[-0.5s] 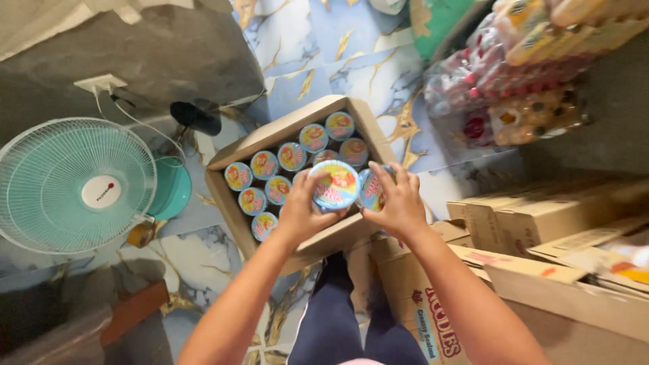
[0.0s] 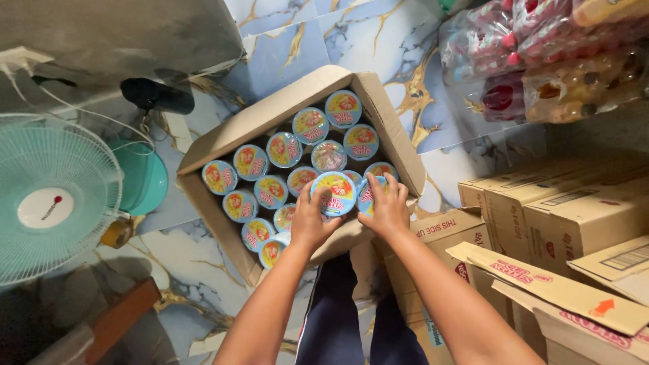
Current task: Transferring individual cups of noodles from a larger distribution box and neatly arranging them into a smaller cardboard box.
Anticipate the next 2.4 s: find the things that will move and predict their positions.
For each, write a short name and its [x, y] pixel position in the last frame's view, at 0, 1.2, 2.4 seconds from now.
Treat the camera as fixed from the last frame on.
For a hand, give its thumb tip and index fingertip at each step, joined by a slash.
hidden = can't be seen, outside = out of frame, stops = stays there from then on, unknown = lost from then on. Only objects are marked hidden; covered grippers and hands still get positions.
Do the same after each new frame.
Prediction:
noodle cup with blue lid: [333, 194] [372, 245] hidden
noodle cup with blue lid: [371, 194] [430, 237] hidden
left hand: [341, 217]/[326, 188] [559, 221]/[564, 210] outside
right hand: [361, 214]/[368, 173] [567, 240]/[604, 186] outside

